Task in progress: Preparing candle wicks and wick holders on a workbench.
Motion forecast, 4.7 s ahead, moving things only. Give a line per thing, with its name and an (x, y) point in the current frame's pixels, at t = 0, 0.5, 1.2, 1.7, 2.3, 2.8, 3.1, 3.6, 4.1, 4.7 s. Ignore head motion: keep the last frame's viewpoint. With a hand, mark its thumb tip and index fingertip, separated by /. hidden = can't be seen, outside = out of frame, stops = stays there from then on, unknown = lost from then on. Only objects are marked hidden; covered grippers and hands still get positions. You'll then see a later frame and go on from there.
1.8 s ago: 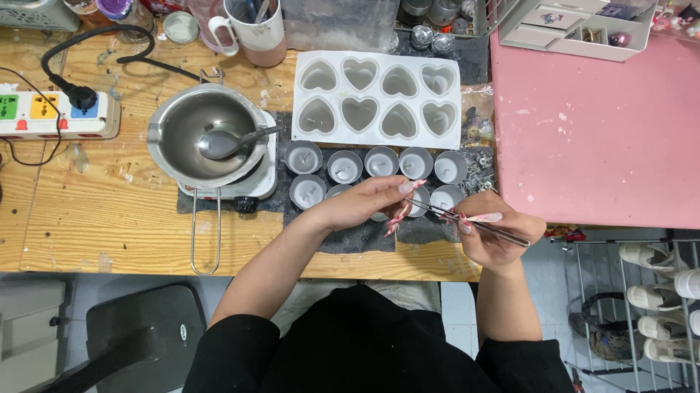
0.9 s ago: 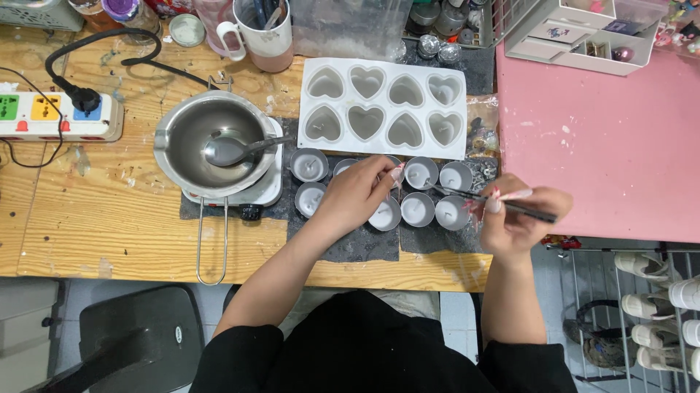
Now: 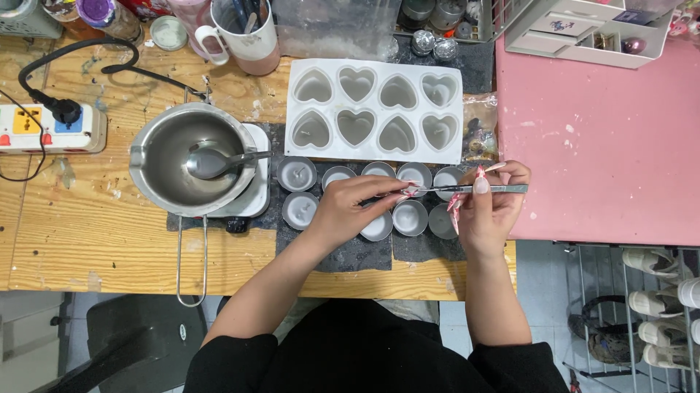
metal tweezers: (475, 189) (472, 193) (478, 192) (450, 127) (425, 127) (426, 126) (427, 125) (427, 125) (427, 124) (437, 121)
wick with metal holder: (417, 191) (412, 192) (419, 182) (411, 132) (399, 135) (400, 133) stops
left hand: (397, 200)/(405, 183) (398, 200)/(406, 184) (397, 198)/(404, 163) (388, 188)/(381, 159) stops
right hand: (479, 178)/(501, 170) (475, 185)/(498, 175) (476, 183)/(504, 181) (445, 122)/(464, 110) (419, 129)/(430, 112) (418, 130)/(427, 115) (419, 127)/(430, 111) (419, 126)/(433, 108) (419, 127)/(432, 108) (425, 120)/(445, 102)

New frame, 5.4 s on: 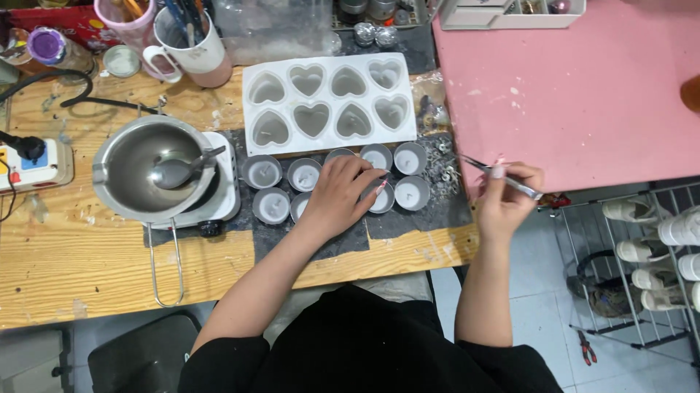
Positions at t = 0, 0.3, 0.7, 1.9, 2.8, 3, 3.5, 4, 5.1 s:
metal tweezers: (501, 177) (480, 184) (474, 185) (489, 180) (487, 181) (485, 181) (487, 180) (493, 184) (473, 197)
wick with metal holder: hidden hidden hidden hidden hidden hidden hidden (457, 145) (426, 204)
left hand: (376, 195)/(382, 172) (421, 178)/(427, 158) (448, 140)/(448, 132) (444, 129)/(450, 114) (447, 160)/(452, 143) (445, 165)/(457, 142) (456, 151)/(455, 143) (454, 146)/(458, 139) (443, 184)/(422, 207)
right hand: (497, 168)/(509, 171) (469, 173)/(476, 172) (464, 174)/(472, 175) (491, 168)/(488, 170) (496, 170)/(495, 174) (495, 170)/(493, 174) (497, 170)/(498, 173) (495, 173)/(513, 164) (481, 182)/(493, 172)

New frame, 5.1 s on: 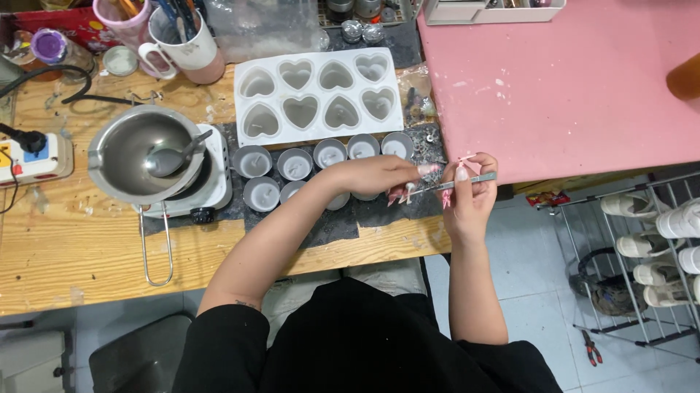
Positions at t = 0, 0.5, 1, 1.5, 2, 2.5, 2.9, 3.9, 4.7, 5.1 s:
metal tweezers: (454, 183) (438, 186) (432, 187) (444, 185) (429, 234) (413, 210) (416, 215) (416, 224) (413, 223) (414, 210)
wick with metal holder: (409, 192) (392, 205) (390, 205) (371, 192) (363, 207) stops
left hand: (425, 172)/(406, 196) (402, 186)/(392, 207) (394, 187)/(387, 203) (363, 171)/(357, 197) (365, 192)/(353, 216) (361, 188)/(345, 211) (357, 185)/(342, 210) (360, 187)/(343, 213) (364, 191)/(336, 217) (364, 192)/(342, 218)
right hand: (461, 168)/(472, 159) (439, 170)/(449, 161) (434, 172)/(442, 165) (455, 172)/(453, 160) (404, 229)/(408, 221) (401, 208)/(421, 198) (403, 215)/(419, 203) (404, 224)/(418, 212) (397, 223)/(406, 215) (405, 207)/(426, 195)

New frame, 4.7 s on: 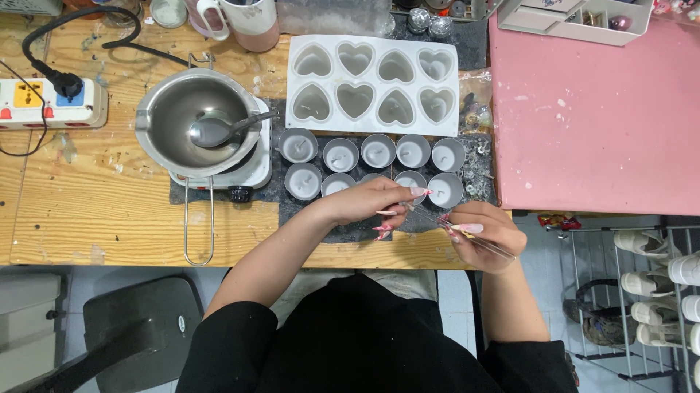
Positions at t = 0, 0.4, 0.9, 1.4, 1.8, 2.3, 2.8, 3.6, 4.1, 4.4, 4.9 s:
metal tweezers: (467, 233) (473, 220) (475, 219) (475, 222) (474, 224) (476, 220) (476, 218) (482, 164) (430, 70) (430, 48) (393, 41)
wick with metal holder: (412, 206) (413, 205) (418, 204) (418, 203) (415, 202) (418, 199) (417, 198) (423, 147) (385, 72) (394, 56) (361, 54)
left hand: (420, 190)/(383, 211) (419, 191)/(389, 213) (415, 188)/(390, 211) (417, 189)/(386, 209) (416, 186)/(389, 208) (411, 181)/(404, 212) (414, 180)/(397, 208) (381, 170)/(377, 167) (373, 159)/(361, 133) (373, 159)/(362, 131) (373, 154)/(361, 124)
right hand: (447, 229)/(462, 223) (461, 214)/(490, 207) (467, 211)/(503, 205) (464, 217)/(492, 209) (466, 217)/(492, 212) (468, 212)/(498, 208) (466, 210)/(503, 205) (469, 155)/(508, 152) (423, 69)/(438, 55) (423, 48)/(435, 33) (387, 42)/(395, 25)

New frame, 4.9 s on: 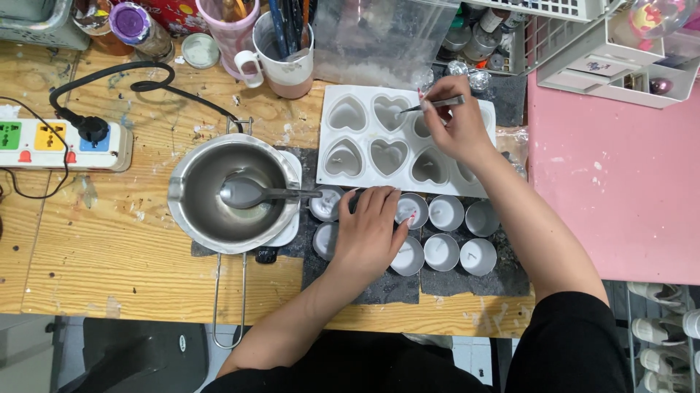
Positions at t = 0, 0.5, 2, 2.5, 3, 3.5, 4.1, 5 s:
metal tweezers: (432, 105) (412, 102) (437, 103) (604, 220) (571, 252) (565, 236) (568, 292) (535, 265)
small metal wick holder: hidden hidden hidden hidden hidden hidden (518, 270) (541, 263)
left hand: (407, 224)/(396, 192) (407, 223)/(396, 191) (407, 220)/(398, 190) (419, 235)/(420, 203) (478, 272)/(487, 245) (497, 271)/(509, 249) (518, 273)/(503, 270) (550, 271)/(549, 267)
right hand: (426, 105)/(436, 91) (404, 105)/(413, 90) (429, 103)/(444, 84) (598, 216)/(606, 214) (566, 242)/(575, 245) (559, 226)/(585, 225) (572, 286)/(597, 287) (549, 268)/(546, 267)

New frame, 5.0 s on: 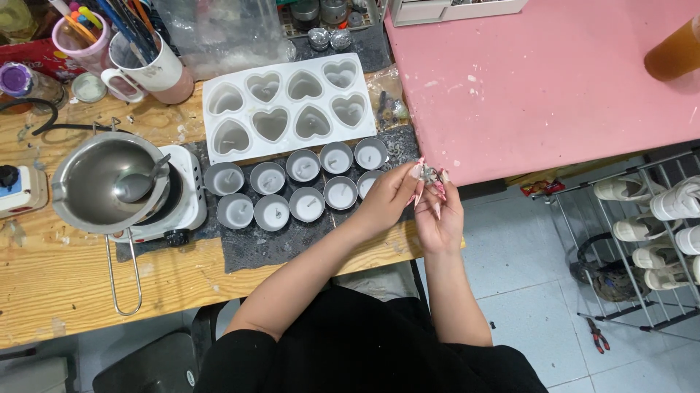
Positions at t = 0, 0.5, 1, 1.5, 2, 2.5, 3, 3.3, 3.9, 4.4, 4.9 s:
metal tweezers: (435, 180) (438, 175) (436, 180) (492, 176) (471, 186) (426, 191) (422, 206) (446, 192) (413, 218) (399, 225) (405, 221)
small metal wick holder: (428, 174) (423, 172) (418, 181) (470, 171) (435, 179) (386, 189) (372, 198) (352, 195) (343, 197) (339, 202) (343, 204)
left hand: (418, 172)/(426, 172) (414, 177)/(411, 189) (413, 169)/(414, 196) (412, 179)/(414, 198) (423, 195)/(419, 149) (380, 203)/(388, 175) (367, 211)/(381, 186) (347, 193)/(372, 176) (334, 184)/(362, 173) (339, 185)/(363, 172) (343, 184)/(369, 180)
right hand: (448, 179)/(444, 178) (454, 176)/(450, 177) (452, 181)/(440, 177) (511, 175)/(507, 172) (487, 182)/(487, 179) (436, 184)/(440, 180) (423, 199)/(442, 199) (453, 192)/(462, 173) (406, 214)/(433, 200) (390, 226)/(406, 212) (395, 214)/(428, 205)

